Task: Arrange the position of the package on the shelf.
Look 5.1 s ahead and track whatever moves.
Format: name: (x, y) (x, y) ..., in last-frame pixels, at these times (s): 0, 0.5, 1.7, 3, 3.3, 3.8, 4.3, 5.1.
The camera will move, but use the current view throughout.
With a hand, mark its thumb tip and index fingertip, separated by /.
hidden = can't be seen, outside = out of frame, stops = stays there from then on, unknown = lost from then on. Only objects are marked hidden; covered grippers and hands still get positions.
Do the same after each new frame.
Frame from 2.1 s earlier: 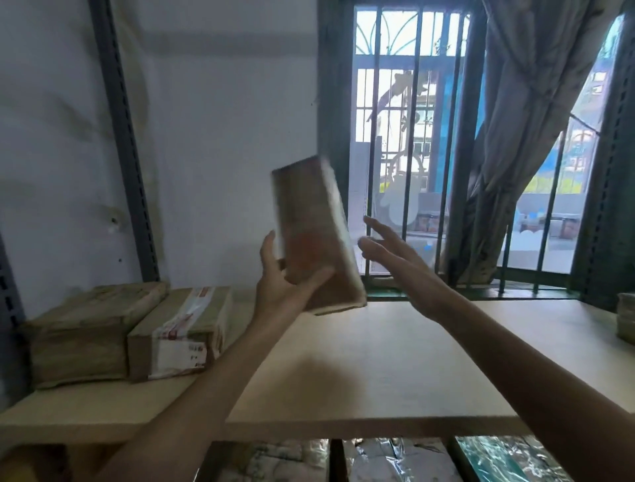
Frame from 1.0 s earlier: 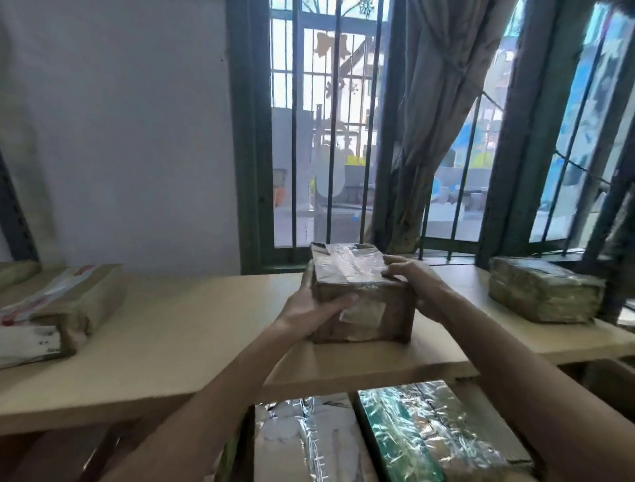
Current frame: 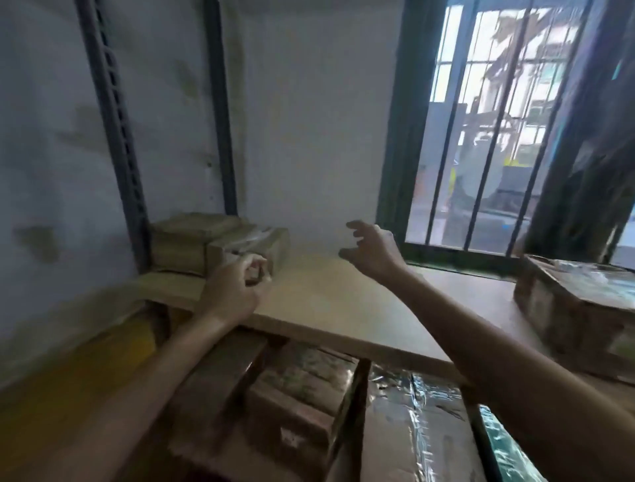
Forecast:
small box with red-and-white tape: (250, 250) (257, 253) (329, 198) outside outside outside outside outside
left hand: (270, 277)/(269, 263) (219, 266)/(220, 238) (312, 226)/(294, 196) outside outside outside outside outside
right hand: (338, 250)/(347, 221) (242, 262)/(247, 239) (329, 187)/(354, 166) outside outside outside outside outside

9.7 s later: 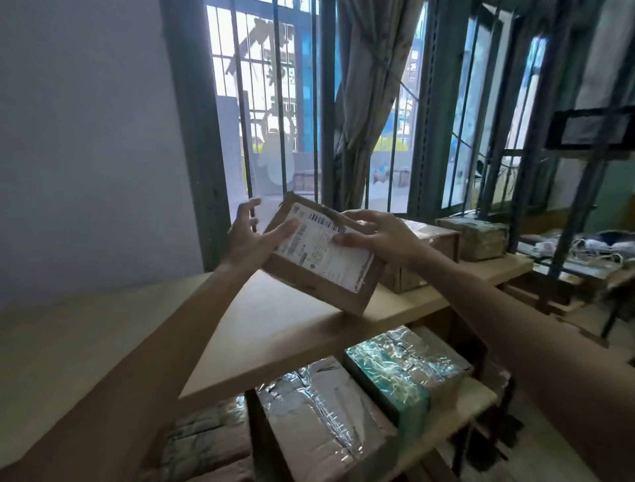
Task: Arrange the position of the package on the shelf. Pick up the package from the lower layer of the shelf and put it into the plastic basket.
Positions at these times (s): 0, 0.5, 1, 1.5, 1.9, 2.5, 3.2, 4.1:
small chunky brown box: (322, 253) (311, 267) (314, 268) (306, 272) stops
flat brown mailer box: hidden hidden hidden hidden (476, 356) (458, 349) (445, 362) (509, 369)
left hand: (295, 217)/(263, 198) (289, 239)/(305, 251) (330, 300)/(304, 274) (421, 374)/(413, 353) (454, 413)/(442, 391) (489, 392)/(459, 369) (456, 408)/(425, 386) (450, 342)/(433, 345)
right hand: (333, 236)/(333, 219) (321, 246)/(327, 259) (331, 236)/(336, 221) (428, 308)/(427, 306) (474, 390)/(472, 374) (463, 386)/(451, 362) (450, 399)/(434, 374) (478, 336)/(464, 320)

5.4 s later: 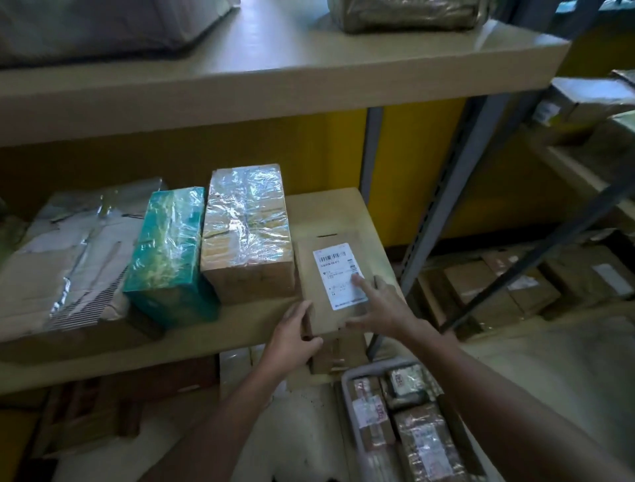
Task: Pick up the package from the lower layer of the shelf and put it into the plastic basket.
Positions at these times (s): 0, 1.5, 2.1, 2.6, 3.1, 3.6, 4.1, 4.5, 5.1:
flat brown mailer box: (335, 281) (311, 305) stops
glossy tape-wrapped brown box: (248, 229) (245, 222) (288, 250) (286, 259) (262, 272) (260, 259) (279, 254) (256, 256) (229, 252)
left hand: (321, 336)/(313, 297) (241, 312)/(223, 288) (256, 302)/(230, 248) (233, 234)/(222, 215) (230, 258)/(224, 244) (225, 274)/(218, 254) (243, 290)/(248, 278) (233, 275)/(234, 271) (209, 259)/(214, 261)
right hand: (340, 324)/(353, 274) (250, 276)/(261, 224) (321, 226)/(314, 221) (318, 179)/(311, 189) (301, 218)/(301, 224) (303, 220)/(329, 194) (307, 230)/(347, 174) (299, 210)/(332, 167) (284, 203)/(311, 164)

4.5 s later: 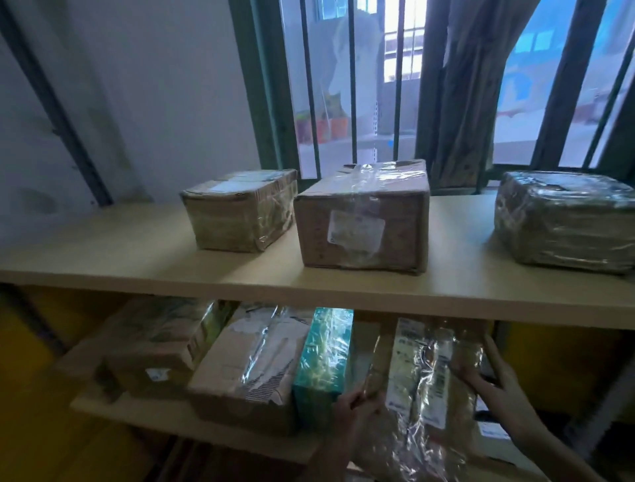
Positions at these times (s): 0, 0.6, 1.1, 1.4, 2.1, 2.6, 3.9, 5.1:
glossy tape-wrapped brown box: (422, 398) (406, 387) (408, 380) (415, 394) (422, 383) (420, 374) stops
teal box: (324, 363) (324, 363) (324, 363) (324, 363) (324, 363) (326, 359) (350, 367) (343, 384)
left hand: (383, 401)/(384, 397) (369, 382)/(371, 384) (371, 379)/(372, 381) (405, 434)/(373, 376) (395, 447)/(386, 400) (300, 396)/(298, 372) (287, 375)/(305, 367) (308, 381)/(303, 353)
right hand: (453, 362)/(482, 327) (439, 352)/(462, 321) (429, 374)/(450, 337) (446, 372)/(458, 355) (432, 382)/(444, 363) (316, 398)/(329, 348) (360, 339)/(369, 347) (334, 356)/(334, 372)

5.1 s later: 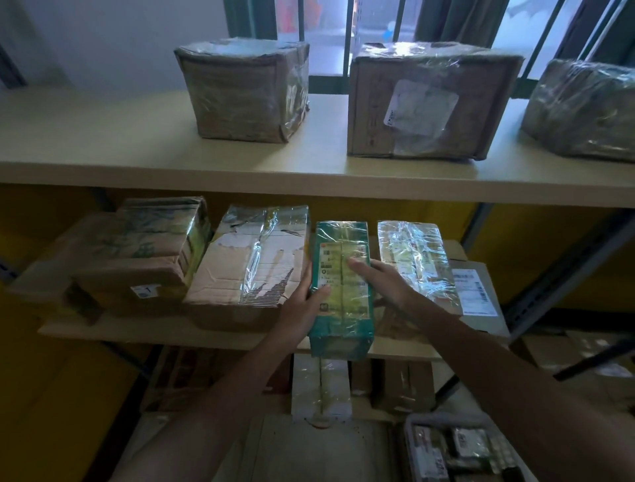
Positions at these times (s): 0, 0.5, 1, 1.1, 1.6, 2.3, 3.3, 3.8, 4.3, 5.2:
teal box: (342, 286) (345, 291) (361, 278) (358, 279) (368, 287) stops
large worn cardboard box: (250, 264) (250, 264) (250, 264) (250, 264) (253, 265) (260, 262) (236, 359) (250, 379) (240, 367) (257, 300)
left hand: (327, 281)/(316, 257) (331, 281)/(321, 272) (355, 292)/(334, 272) (348, 294)/(329, 274) (207, 310)/(184, 289) (210, 299)/(189, 265) (92, 282)/(99, 280) (128, 336)/(159, 314) (126, 315)/(166, 322) (213, 373)/(186, 322)
right hand: (350, 257)/(346, 272) (350, 278)/(360, 254) (362, 266)/(370, 246) (361, 262)/(369, 239) (255, 303)/(272, 258) (277, 253)/(282, 245) (240, 256)/(264, 222) (281, 262)/(278, 277) (263, 324)/(273, 319) (273, 320)/(293, 282)

